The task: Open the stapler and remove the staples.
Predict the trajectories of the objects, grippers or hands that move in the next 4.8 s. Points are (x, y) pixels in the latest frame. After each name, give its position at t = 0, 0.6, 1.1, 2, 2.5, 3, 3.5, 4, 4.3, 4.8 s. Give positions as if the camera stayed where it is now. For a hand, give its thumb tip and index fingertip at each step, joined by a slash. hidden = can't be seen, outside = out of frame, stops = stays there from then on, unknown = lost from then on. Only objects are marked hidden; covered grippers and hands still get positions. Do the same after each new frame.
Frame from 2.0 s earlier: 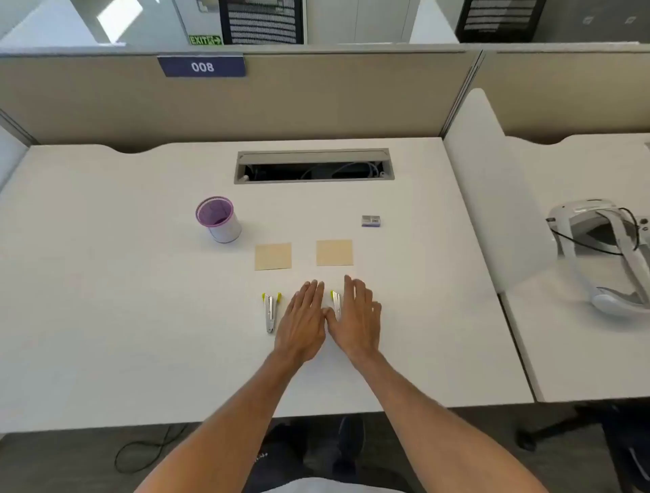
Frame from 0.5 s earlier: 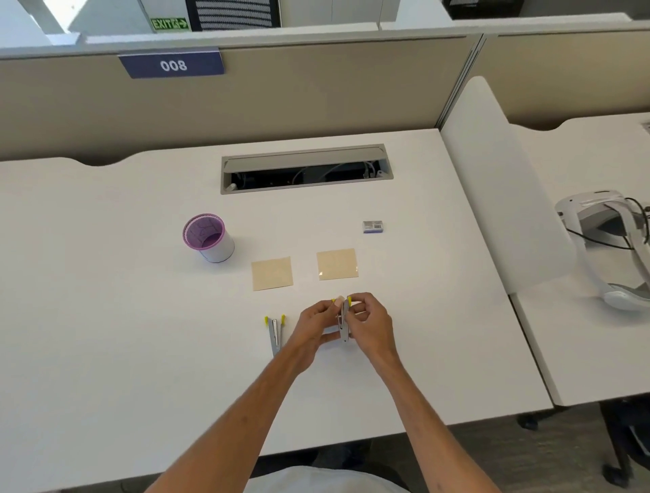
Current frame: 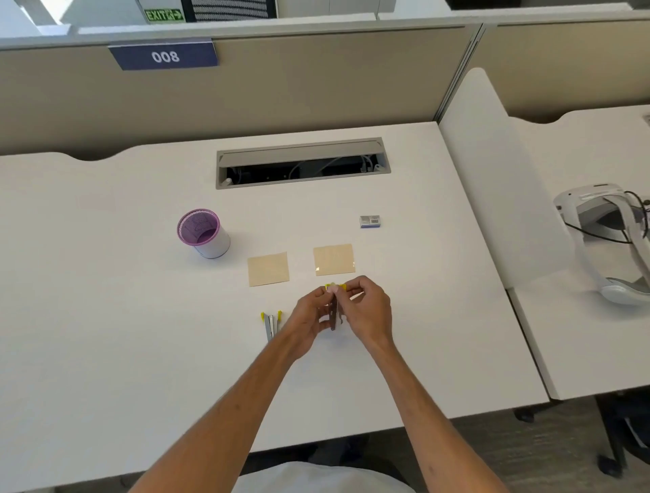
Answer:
silver stapler with yellow tips: (334, 307) (321, 289) (324, 297) (324, 311) stops
left hand: (333, 290)/(342, 294) (311, 266)/(322, 274) (313, 263)/(331, 262) (315, 273)/(332, 276) (317, 275)/(330, 281) (318, 280)/(332, 275) (309, 274)/(331, 274) (318, 277)/(335, 282) (317, 277)/(336, 283) (316, 285)/(338, 302)
right hand: (335, 285)/(344, 294) (332, 284)/(341, 283) (323, 331)/(335, 317) (329, 287)/(321, 277) (331, 291)/(318, 280) (327, 298)/(316, 285) (325, 296)/(318, 290) (325, 275)/(327, 283) (325, 280)/(327, 282) (324, 291)/(327, 283)

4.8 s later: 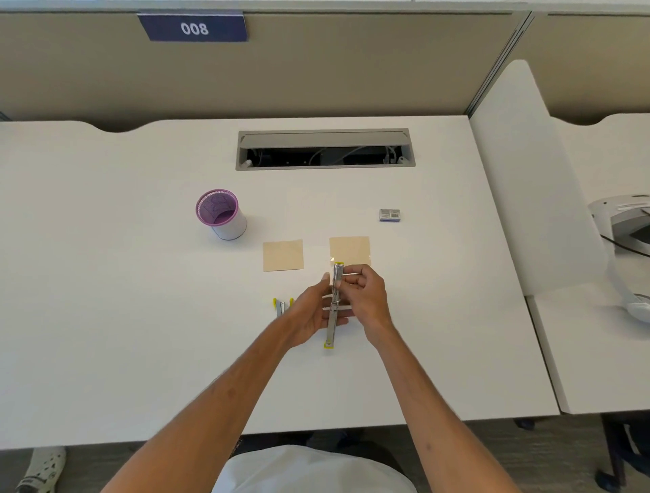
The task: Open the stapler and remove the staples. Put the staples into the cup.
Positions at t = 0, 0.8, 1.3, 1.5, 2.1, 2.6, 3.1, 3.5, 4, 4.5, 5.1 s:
silver stapler with yellow tips: (334, 305) (345, 295) (334, 299) (334, 304) (352, 314) (352, 313) (338, 316) stops
left hand: (331, 276)/(352, 295) (333, 303)/(344, 268) (327, 296)/(333, 300) (337, 320)/(331, 311) (345, 318)/(348, 309) (348, 318)/(349, 308) (337, 305)/(335, 284) (263, 288)/(259, 270) (249, 286)/(248, 273) (238, 275)/(238, 264) (267, 266)/(268, 252)
right hand: (338, 283)/(342, 275) (351, 298)/(339, 289) (365, 287)/(358, 282) (375, 292)/(367, 287) (373, 313)/(365, 309) (376, 315)/(369, 309) (363, 281)/(362, 270) (364, 274)/(358, 276) (249, 222)/(240, 216) (215, 207)/(206, 201) (297, 240)/(287, 241)

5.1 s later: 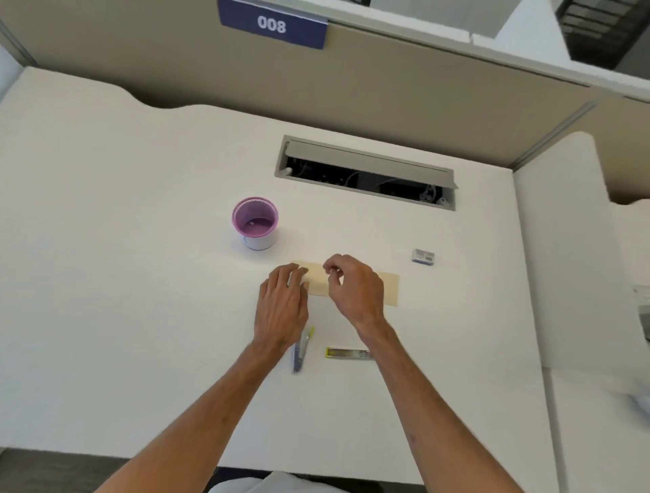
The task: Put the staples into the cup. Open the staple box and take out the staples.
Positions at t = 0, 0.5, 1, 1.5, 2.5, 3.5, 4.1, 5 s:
small staple box: (422, 257) (422, 257) (426, 258) (418, 268) (371, 322) (365, 331) stops
left hand: (298, 290)/(301, 275) (387, 286)/(388, 271) (417, 268)/(414, 254) (405, 262)/(400, 264) (373, 320)/(353, 325) (362, 327)/(357, 322) (369, 323)/(365, 320) (367, 323)/(362, 323)
right hand: (338, 271)/(327, 270) (434, 284)/(429, 269) (432, 269)/(436, 250) (427, 277)/(428, 265) (378, 336)/(383, 317) (391, 340)/(390, 336) (395, 331)/(399, 330) (385, 338)/(388, 335)

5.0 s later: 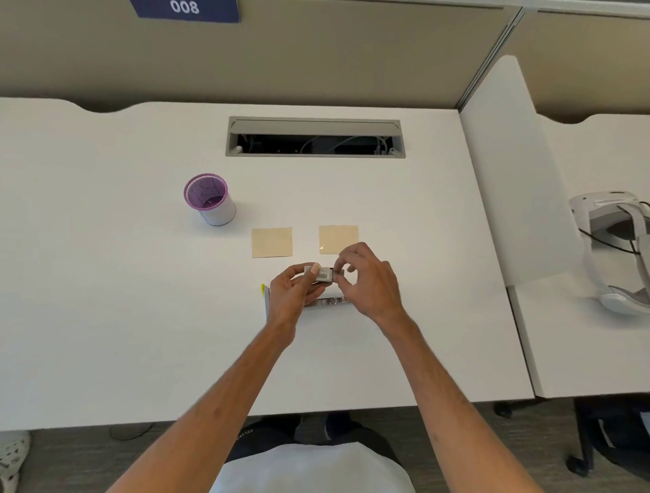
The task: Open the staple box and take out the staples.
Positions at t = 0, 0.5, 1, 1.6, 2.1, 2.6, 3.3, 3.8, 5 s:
silver stapler with yellow tips: (325, 302) (325, 302) (325, 302) (325, 302) (325, 302) (325, 302) (325, 302) (325, 302) (342, 301)
small staple box: (320, 274) (324, 264) (324, 263) (326, 261) (327, 258) (332, 256) (369, 200) stops
strip of staples: hidden (340, 262) (357, 268) hidden hidden hidden hidden hidden hidden
left hand: (317, 265)/(316, 269) (316, 254)/(315, 258) (315, 253)/(315, 257) (313, 255)/(323, 258) (317, 249)/(328, 254) (322, 247)/(333, 254) (317, 263)/(319, 265) (308, 266)/(316, 262) (333, 304)/(339, 293)
right hand: (337, 277)/(338, 273) (343, 260)/(346, 258) (365, 264)/(360, 265) (343, 261)/(343, 264) (342, 258)/(339, 258) (338, 265)/(338, 251) (380, 209)/(378, 201) (378, 205)/(378, 190) (353, 300)/(350, 294)

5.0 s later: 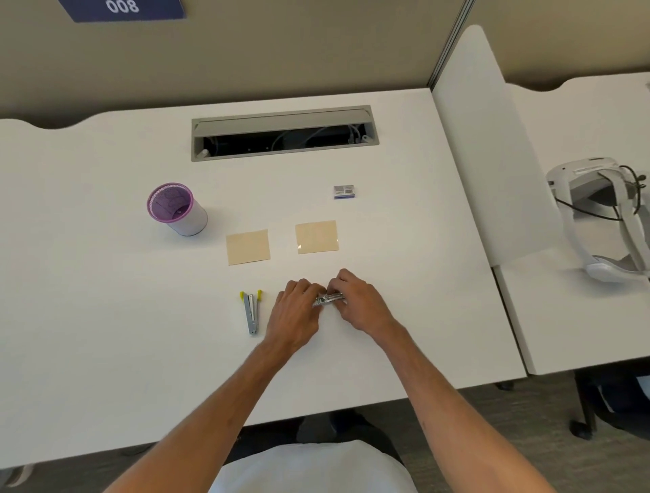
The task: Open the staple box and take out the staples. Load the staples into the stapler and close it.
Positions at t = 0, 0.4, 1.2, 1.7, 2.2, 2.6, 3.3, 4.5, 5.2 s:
silver stapler with yellow tips: (325, 300) (320, 301) (309, 304) (311, 291) (307, 287) (304, 285) (303, 279) (297, 256) (302, 252)
strip of staples: hidden hidden hidden (330, 265) (331, 263) (324, 263) (295, 252) hidden hidden
left hand: (315, 305)/(321, 292) (319, 269)/(331, 292) (307, 270)/(327, 285) (302, 260)/(326, 269) (300, 258)/(321, 265) (295, 254)/(316, 259) (290, 254)/(314, 257) (291, 253)/(309, 252) (301, 254)/(318, 254)
right hand: (336, 298)/(332, 292) (331, 302)/(327, 294) (339, 290)/(326, 274) (334, 258)/(326, 267) (331, 269)/(328, 265) (323, 265)/(327, 263) (302, 252)/(300, 254) (301, 260)/(298, 257) (304, 258)/(299, 240)

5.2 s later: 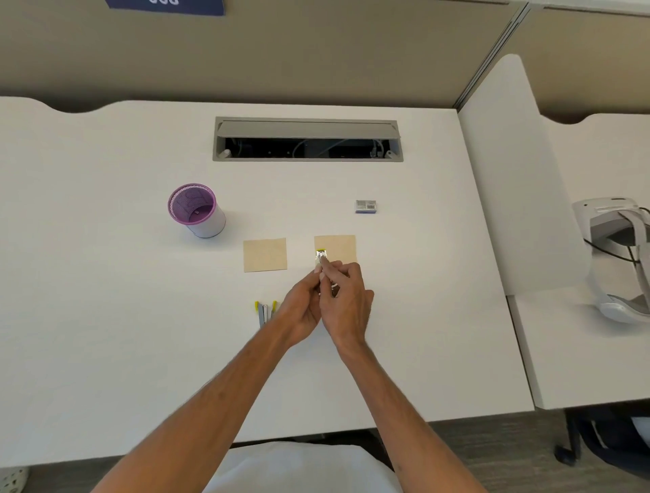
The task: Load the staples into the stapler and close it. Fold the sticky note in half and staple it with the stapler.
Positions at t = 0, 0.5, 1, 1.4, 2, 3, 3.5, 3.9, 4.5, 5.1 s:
silver stapler with yellow tips: (322, 266) (326, 297) (322, 303) (318, 296) (328, 282) (335, 274) (336, 278) (338, 285) (341, 297) (343, 307)
left hand: (322, 269)/(338, 270) (317, 272)/(338, 273) (313, 279)/(332, 281) (310, 274)/(327, 268) (321, 280)/(334, 276) (320, 258)/(334, 257) (325, 267)/(341, 266) (320, 267)/(334, 263) (308, 286)/(318, 275) (312, 266)/(312, 251)
right hand: (327, 274)/(322, 255) (335, 283)/(330, 282) (333, 288)/(326, 283) (344, 324)/(325, 295) (338, 281)/(336, 279) (325, 268)/(323, 279) (330, 273)/(321, 272) (324, 280)/(327, 282) (329, 296)/(352, 292) (349, 267)/(343, 251)

